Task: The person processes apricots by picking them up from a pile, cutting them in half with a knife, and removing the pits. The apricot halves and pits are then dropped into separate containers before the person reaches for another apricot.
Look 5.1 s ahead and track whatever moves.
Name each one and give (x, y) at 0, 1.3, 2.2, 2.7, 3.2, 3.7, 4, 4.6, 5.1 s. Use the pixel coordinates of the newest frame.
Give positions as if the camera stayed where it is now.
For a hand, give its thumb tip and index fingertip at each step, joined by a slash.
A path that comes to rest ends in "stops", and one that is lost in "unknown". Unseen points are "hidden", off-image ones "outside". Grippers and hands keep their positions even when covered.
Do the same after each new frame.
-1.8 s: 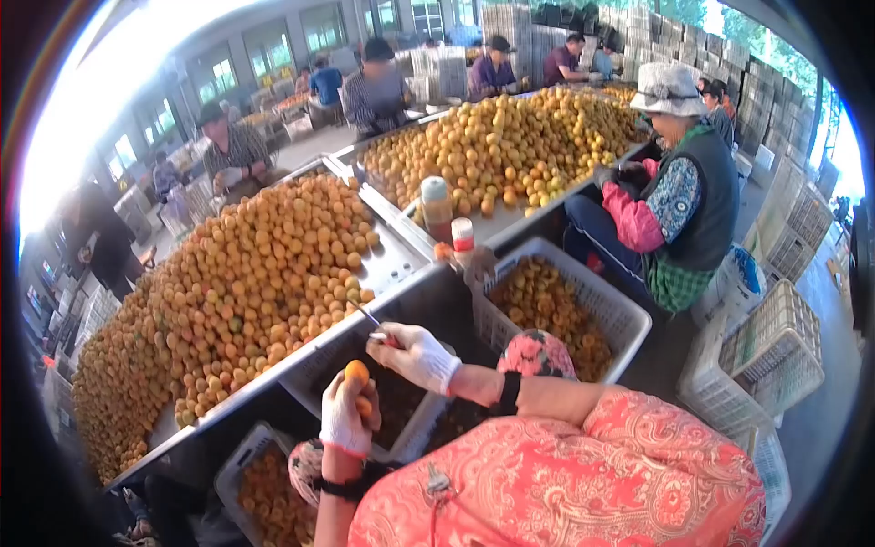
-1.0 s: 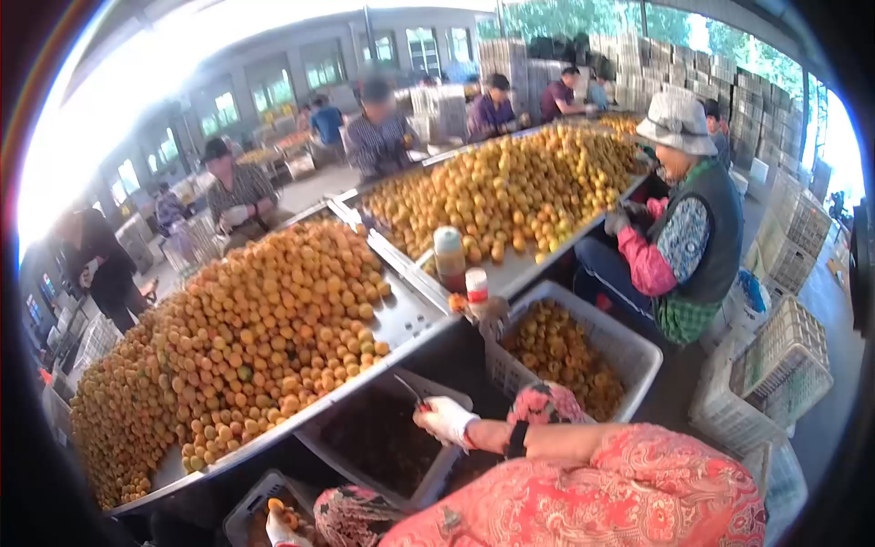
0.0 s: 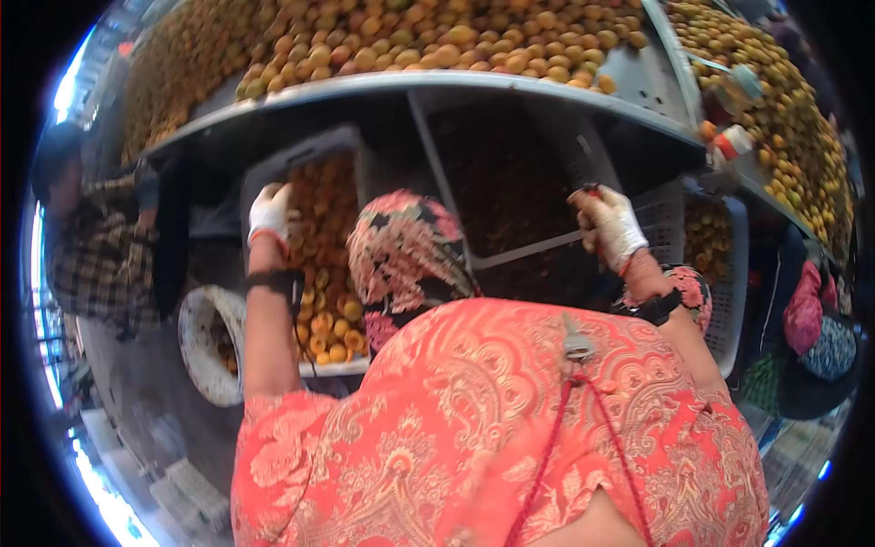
curved knife with red handle: (588, 189) (628, 175) (661, 234) (666, 217) (649, 200) (656, 210) (679, 207) (653, 195) (635, 205)
yellow-orange apricot: hidden (560, 91) (649, 182) (674, 162) (648, 153) (659, 173) (668, 168) (655, 167) (631, 160)
left hand: (288, 186)/(288, 184) (567, 106)/(568, 70) (657, 208)/(651, 163) (684, 172)/(673, 143) (652, 148)/(652, 144) (666, 177)/(664, 169) (664, 156)/(661, 155) (647, 140)/(652, 156) (612, 122)/(638, 145)
right hand: (577, 195)/(577, 202) (626, 202)/(622, 204) (653, 261)/(652, 255) (653, 237)/(654, 241) (639, 227)/(631, 218) (644, 235)/(640, 229) (664, 232)/(664, 223) (642, 220)/(645, 197) (628, 237)/(632, 215)

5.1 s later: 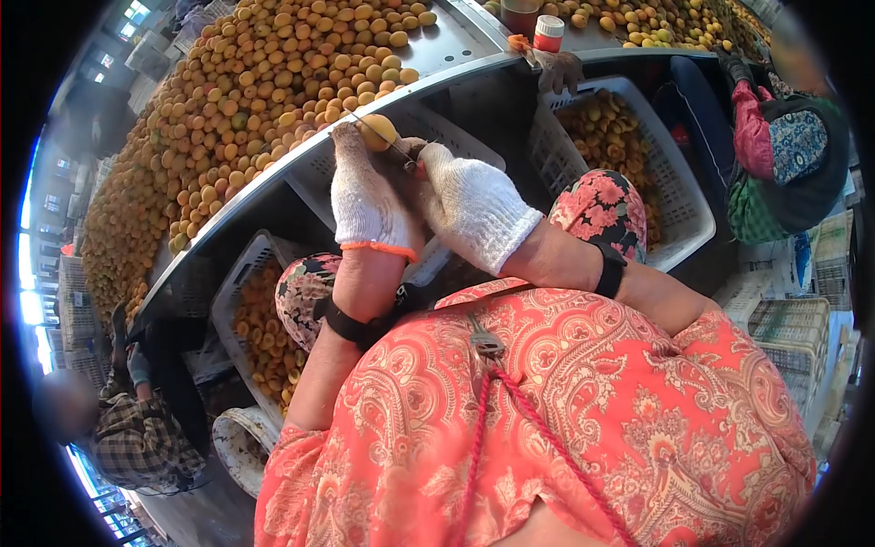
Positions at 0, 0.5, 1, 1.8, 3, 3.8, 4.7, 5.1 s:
curved knife with red handle: (406, 159) (427, 164) (428, 160) (426, 169) (447, 111) (423, 124) (403, 115) (438, 115)
yellow-orange apricot: (376, 133) (394, 134) (393, 128) (349, 151) (442, 154) (422, 187) hidden hidden
left hand: (334, 125)/(379, 118) (358, 128)/(404, 121) (360, 119)/(399, 112) (335, 146)/(357, 138) (447, 169)/(435, 166) (428, 193)/(403, 152) (387, 187)/(422, 187) (405, 160)/(440, 156)
right hand: (411, 185)/(419, 166) (429, 189)/(436, 166) (428, 182)/(444, 170) (417, 203)/(424, 209) (429, 129)/(433, 146) (414, 141)/(416, 169) (383, 143)/(380, 159) (427, 142)/(440, 150)

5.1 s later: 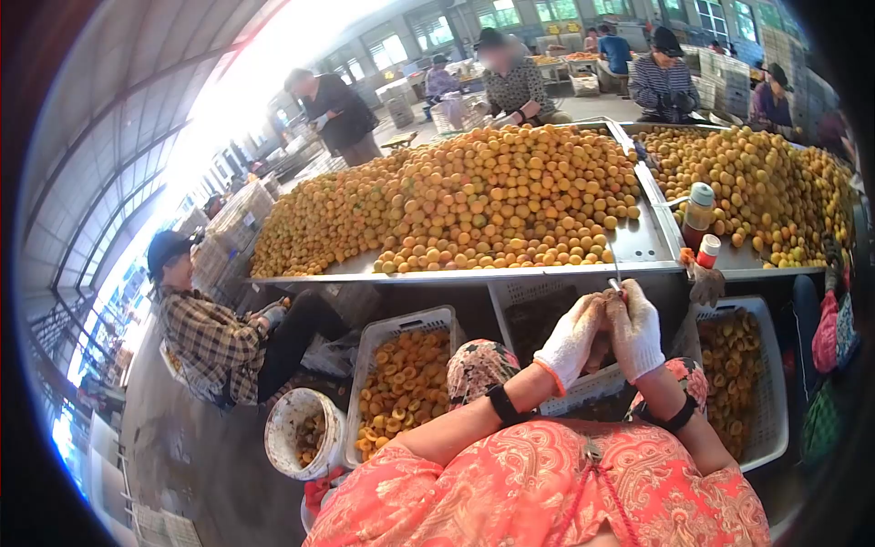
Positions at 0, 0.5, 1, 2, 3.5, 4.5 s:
curved knife with red handle: (618, 284) (638, 253) (634, 267) (635, 280) (657, 321) (658, 327)
left hand: (596, 300)/(610, 307) (621, 264)/(629, 273) (614, 280)/(626, 292) (617, 290)/(625, 310) (523, 261)/(536, 249) (314, 264)/(315, 235)
right hand: (609, 295)/(612, 303) (632, 258)/(628, 270) (629, 279)/(636, 287) (628, 286)/(630, 298) (638, 348)/(637, 349) (642, 338)/(638, 347)

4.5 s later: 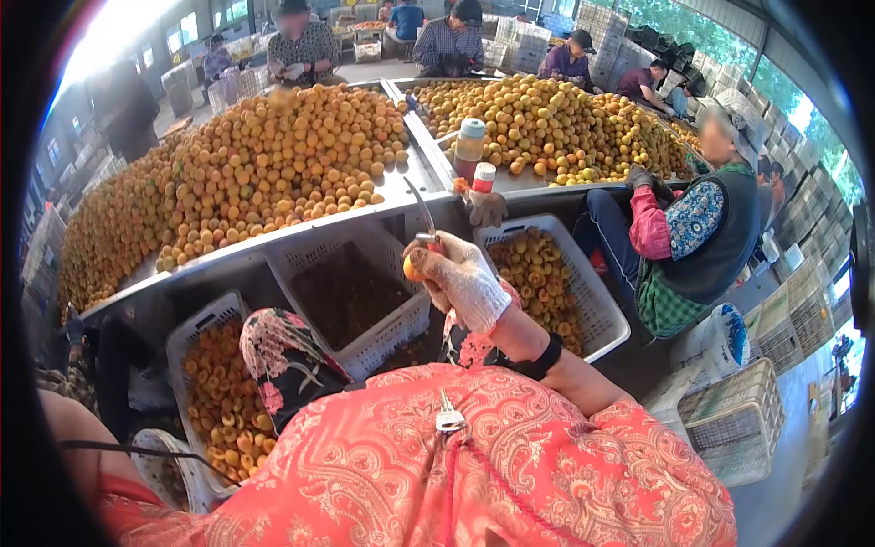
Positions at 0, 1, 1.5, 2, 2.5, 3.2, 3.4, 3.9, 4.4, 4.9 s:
curved knife with red handle: (431, 235) (414, 240) (404, 233) (415, 222) (400, 236) (372, 249) (371, 250) (372, 257) stops
yellow-orange apricot: (416, 267) (400, 266) (394, 258) (403, 247) (391, 239) (340, 221) (340, 223) (346, 220) (347, 224) (342, 225)
left hand: (73, 232)/(73, 197) (158, 179)/(167, 141) (228, 168)/(237, 130) (289, 202)/(294, 165) (388, 241)/(393, 234) (340, 226)/(340, 206) (342, 230)/(340, 210) (340, 217)/(349, 215) (350, 231)/(352, 215) (342, 236)/(337, 209)
right hand: (415, 249)/(415, 261) (398, 251)/(397, 256) (391, 249)/(390, 256) (401, 240)/(397, 242) (389, 252)/(391, 218) (371, 265)/(379, 263) (368, 267)/(377, 260) (366, 270)/(375, 258) stops

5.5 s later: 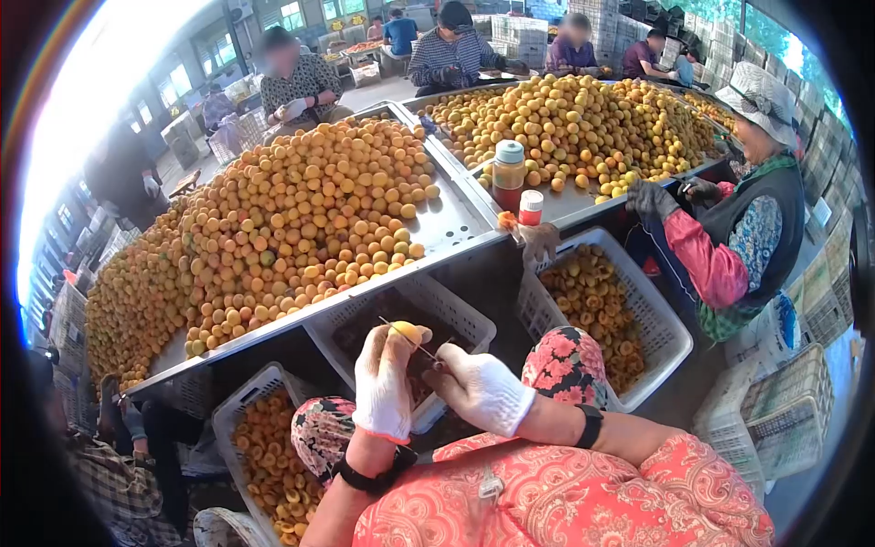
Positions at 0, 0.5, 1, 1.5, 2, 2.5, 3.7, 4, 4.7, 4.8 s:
curved knife with red handle: (433, 360) (442, 304) (438, 288) (408, 283) (356, 322) (362, 297) (456, 268) (467, 264) (473, 249) (482, 248)
yellow-orange apricot: (405, 336) (428, 338) hidden hidden hidden (375, 339) (404, 349) (411, 353) (419, 350) (419, 347)
left hand: (394, 334)/(410, 329) (426, 341)/(426, 331) (430, 325)/(439, 332) (400, 302)/(420, 300) (361, 326)/(390, 330) (363, 321)/(375, 347) (408, 355)/(419, 328) (417, 355)/(422, 332) (428, 352)/(428, 330) (430, 352)/(428, 330)
right hand: (434, 372)/(441, 356) (431, 321)/(438, 320) (427, 299)/(436, 310) (396, 291)/(409, 297) (357, 328)/(367, 324) (358, 309)/(364, 311) (419, 270)/(421, 290) (433, 267)/(432, 292) (443, 243)/(453, 292) (446, 245)/(456, 287)

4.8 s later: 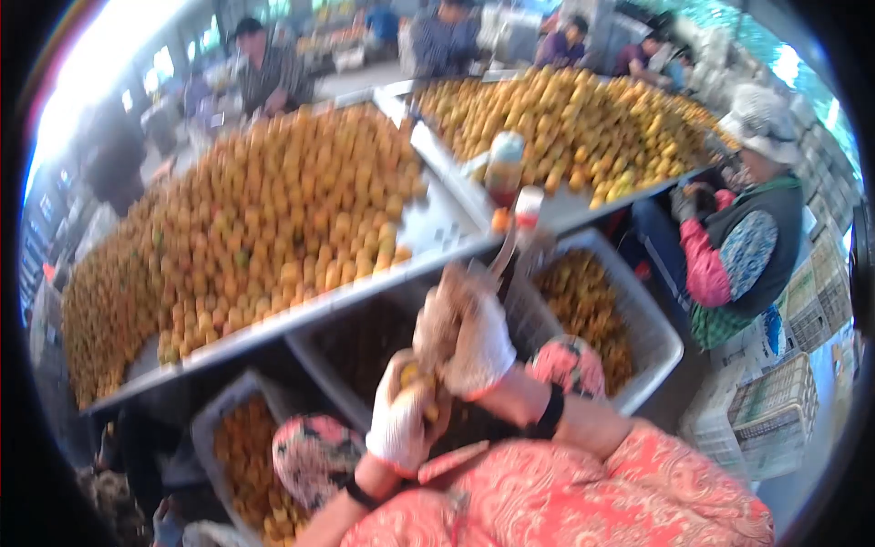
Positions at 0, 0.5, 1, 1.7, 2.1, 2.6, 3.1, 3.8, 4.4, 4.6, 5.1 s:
curved knife with red handle: (495, 273) (480, 279) (469, 282) (506, 282) (483, 281) (479, 274) (513, 281) (494, 290) (498, 280) (493, 280) (394, 388)
yellow-orange apricot: (417, 382) (424, 382) (431, 382) (451, 369) (442, 381) (439, 382) (426, 371) (425, 374) (427, 353) (426, 352) hidden
left hand: (431, 389)/(426, 362) (444, 374)/(437, 357) (456, 384)/(456, 381) (477, 380)/(456, 356) (460, 384)/(457, 361) (455, 372)/(459, 372) (425, 363)/(441, 343) (439, 370)/(441, 351) (437, 356)/(426, 333) (435, 350)/(428, 328) (378, 349)/(402, 354)
right hand: (452, 270)/(463, 319) (446, 273)/(453, 306) (437, 279)/(449, 317) (475, 272)/(478, 307) (444, 279)/(454, 311) (444, 264)/(452, 297) (463, 268)/(463, 308) (448, 277)/(446, 310) (464, 261)/(454, 312) (461, 259)/(449, 305) (405, 382)/(380, 357)

